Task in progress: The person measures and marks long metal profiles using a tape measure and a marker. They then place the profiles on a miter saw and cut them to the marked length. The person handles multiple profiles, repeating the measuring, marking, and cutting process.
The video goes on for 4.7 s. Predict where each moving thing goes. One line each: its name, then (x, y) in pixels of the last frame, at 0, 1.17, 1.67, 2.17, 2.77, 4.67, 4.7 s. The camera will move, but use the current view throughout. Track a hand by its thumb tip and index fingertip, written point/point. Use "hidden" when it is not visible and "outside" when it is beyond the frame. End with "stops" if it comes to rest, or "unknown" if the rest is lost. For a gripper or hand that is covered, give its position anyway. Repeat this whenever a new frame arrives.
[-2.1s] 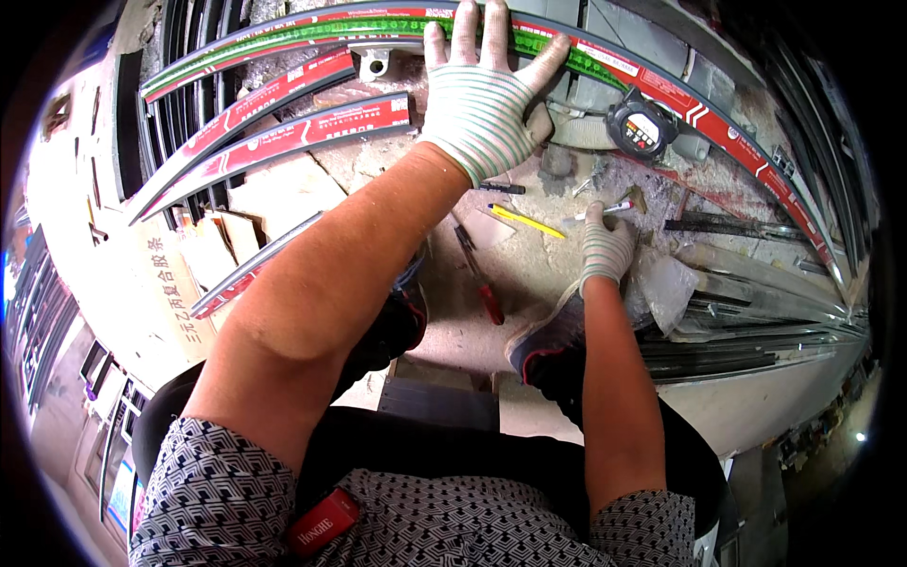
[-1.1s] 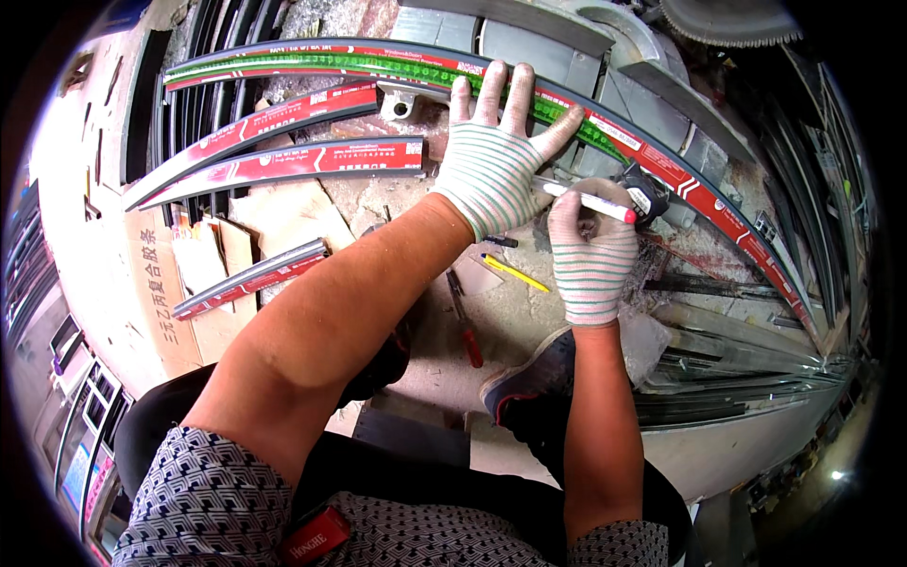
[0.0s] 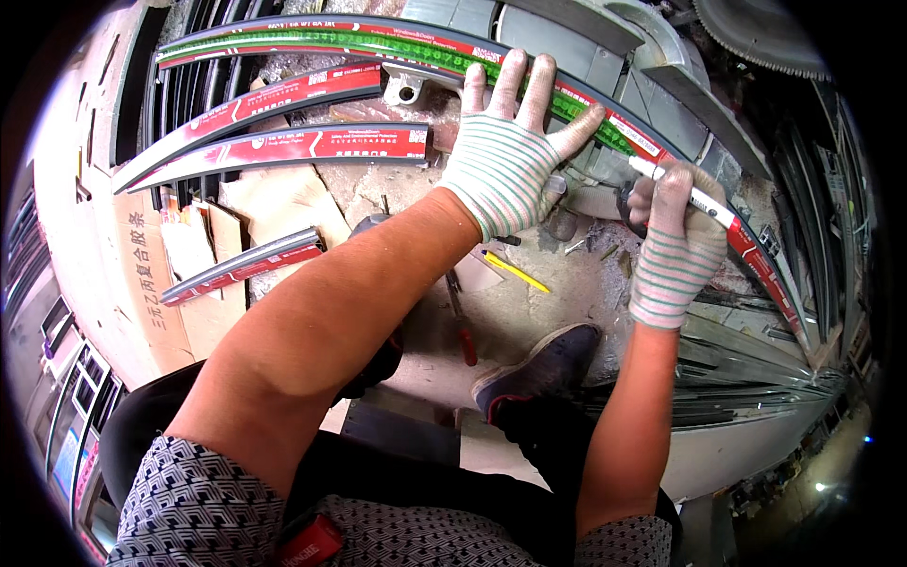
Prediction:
white marker with red end: (683, 191) (651, 139) stops
long metal profile with red film: (618, 125) (585, 92) stops
right hand: (670, 169)/(662, 170) (627, 130)/(628, 115) stops

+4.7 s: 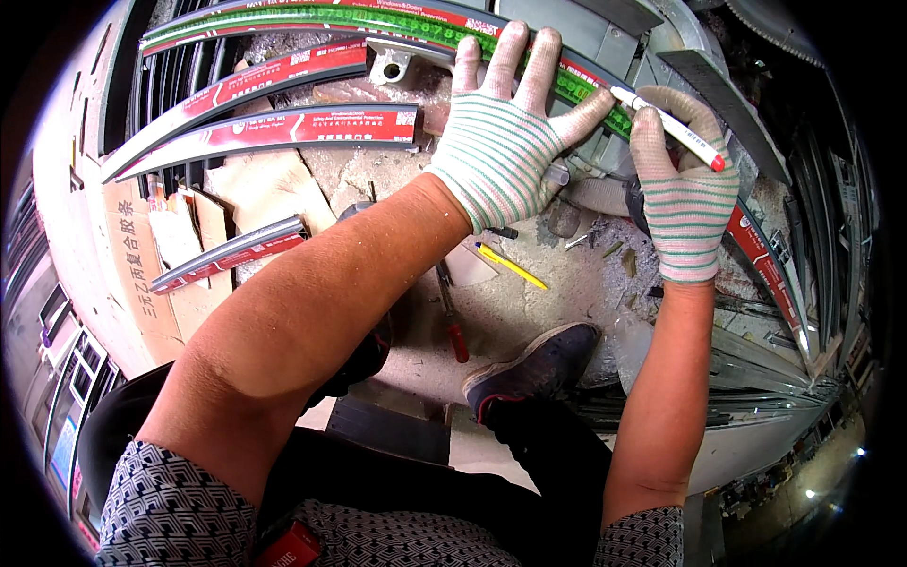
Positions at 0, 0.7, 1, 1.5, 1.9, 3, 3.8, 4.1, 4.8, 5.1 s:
white marker with red end: (669, 126) (671, 125) (671, 124) (695, 147) (647, 233) (643, 255) hidden hidden (622, 246) (622, 246)
black tape measure with green tape: (636, 204) (636, 204) (640, 204) (647, 204) (666, 196) (665, 207) (659, 207) (653, 194) (671, 173) (676, 174)
long metal profile with red film: (594, 72) (594, 72) (605, 81) (622, 99) (634, 112) (637, 119) (643, 119) (635, 116) (643, 107) (642, 104)

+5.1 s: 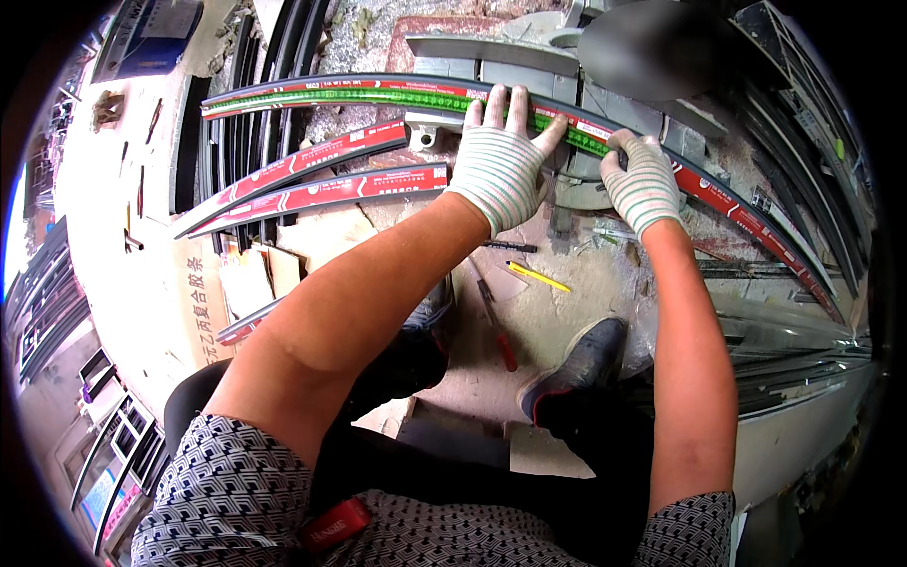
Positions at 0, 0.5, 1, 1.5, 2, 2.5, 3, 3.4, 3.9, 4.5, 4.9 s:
black tape measure with green tape: (622, 160) (600, 240) (591, 299) stops
long metal profile with red film: (588, 123) (563, 124) (523, 114) (505, 105) (580, 149) (579, 180) (489, 168) (343, 215) (184, 225) (119, 299) (99, 321)
left hand: (537, 170)/(565, 114) (427, 119)/(442, 70) (351, 96)/(357, 52) (360, 95)/(355, 80) (349, 126)/(344, 103) (346, 166)/(343, 142) (224, 185)/(178, 173) (143, 225)/(142, 213) (68, 309)/(75, 265) (57, 399)/(50, 328) (60, 409)/(48, 348)
right hand: (615, 155)/(613, 141) (587, 240)/(586, 230) (582, 302)/(584, 288) (561, 197)/(564, 164) (474, 144)/(480, 109) (482, 157)/(483, 150) (532, 193)/(524, 156) (560, 214)/(556, 169) (607, 270)/(630, 215) (653, 376)/(717, 338) (660, 403)/(731, 371)

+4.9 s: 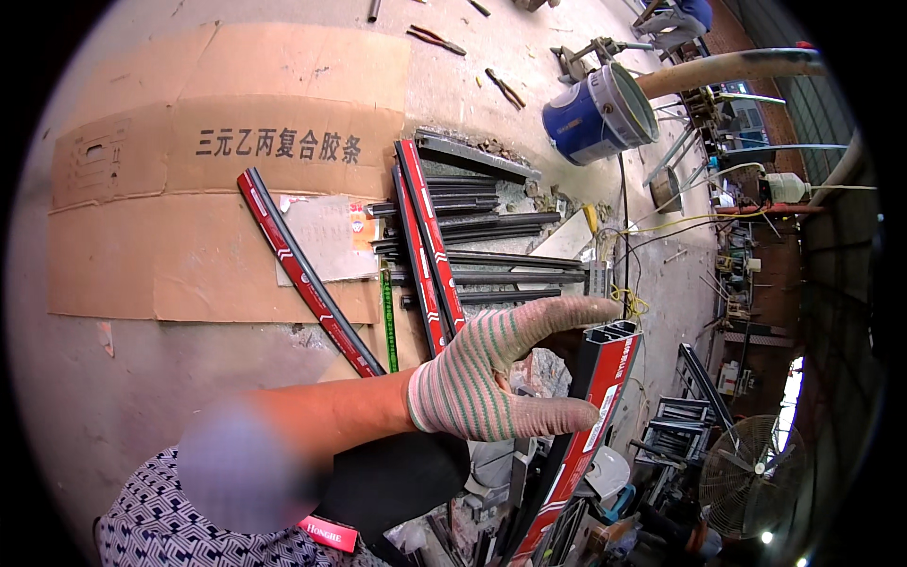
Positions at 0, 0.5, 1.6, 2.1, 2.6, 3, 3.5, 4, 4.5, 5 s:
long metal profile with red film: (564, 475) (482, 455) (487, 470) (483, 463) (481, 468) (474, 468) (477, 467) (481, 453) (486, 450) (490, 450)
left hand: (587, 422)/(603, 300) (535, 339)/(553, 262) (479, 378)/(492, 373) (479, 367)/(492, 363) (470, 368)/(491, 357) (473, 349)/(492, 345) (467, 356)/(486, 349) (483, 365)/(495, 363) (496, 365)/(504, 362) (501, 366)/(508, 363)
right hand: (496, 555)/(524, 554) (478, 510)/(499, 503) (486, 428)/(487, 425) (479, 421)/(493, 418) (474, 515)/(468, 522) (477, 522)/(466, 517) (482, 521)/(473, 517) (483, 526)/(479, 526) (488, 525)/(484, 523) (493, 524)/(485, 523)

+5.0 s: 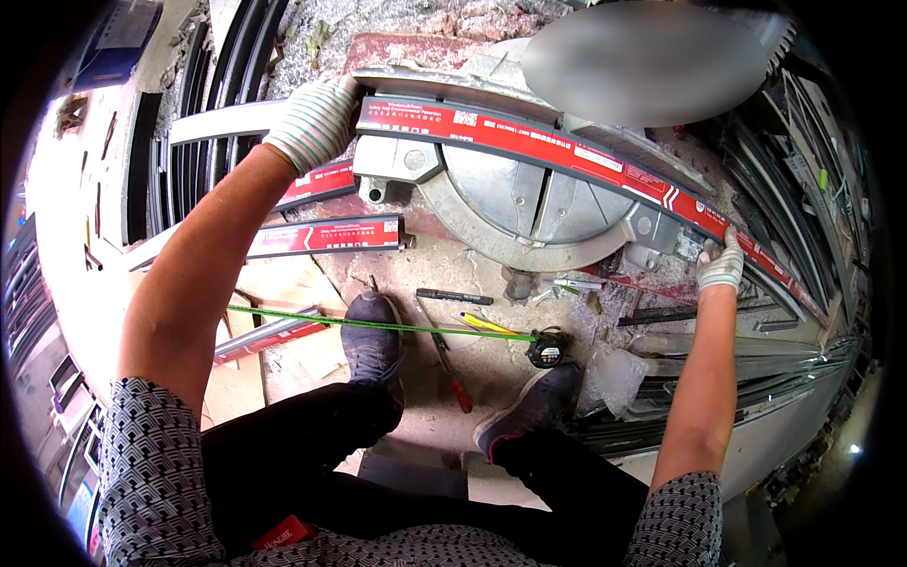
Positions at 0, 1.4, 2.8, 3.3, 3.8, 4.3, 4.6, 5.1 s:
long metal profile with red film: (567, 153) (563, 147) (580, 149) (546, 140) stops
miter saw with blue handle: (673, 50) (673, 50) (728, 49) (666, 165) stops

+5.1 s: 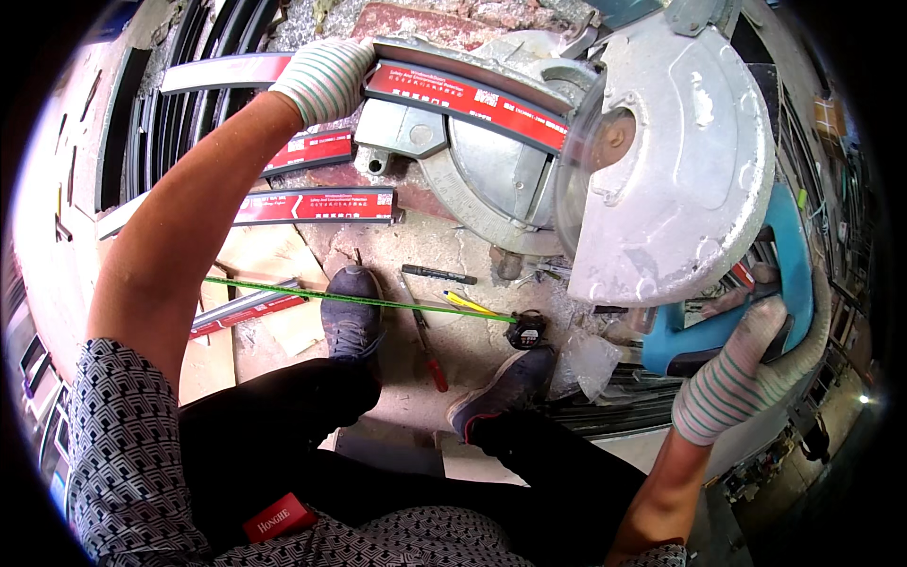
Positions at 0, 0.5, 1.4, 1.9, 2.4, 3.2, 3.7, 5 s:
long metal profile with red film: (544, 130) (544, 130) (543, 130) (542, 131) (519, 126) (496, 118) stops
miter saw with blue handle: (673, 167) (680, 165) (675, 165) (664, 168) (606, 146) (582, 132) (578, 136) (562, 141)
left hand: (362, 73)/(357, 67) (362, 73)/(359, 68) (356, 76)/(357, 68) (353, 78)/(355, 72) (348, 80)/(347, 69) stops
right hand: (774, 300)/(816, 274) (777, 291)/(816, 267) (775, 295)/(817, 274) (772, 300)/(807, 275) (761, 283)/(810, 259) (743, 283)/(798, 262) (738, 288)/(794, 267) (699, 298)/(765, 285)

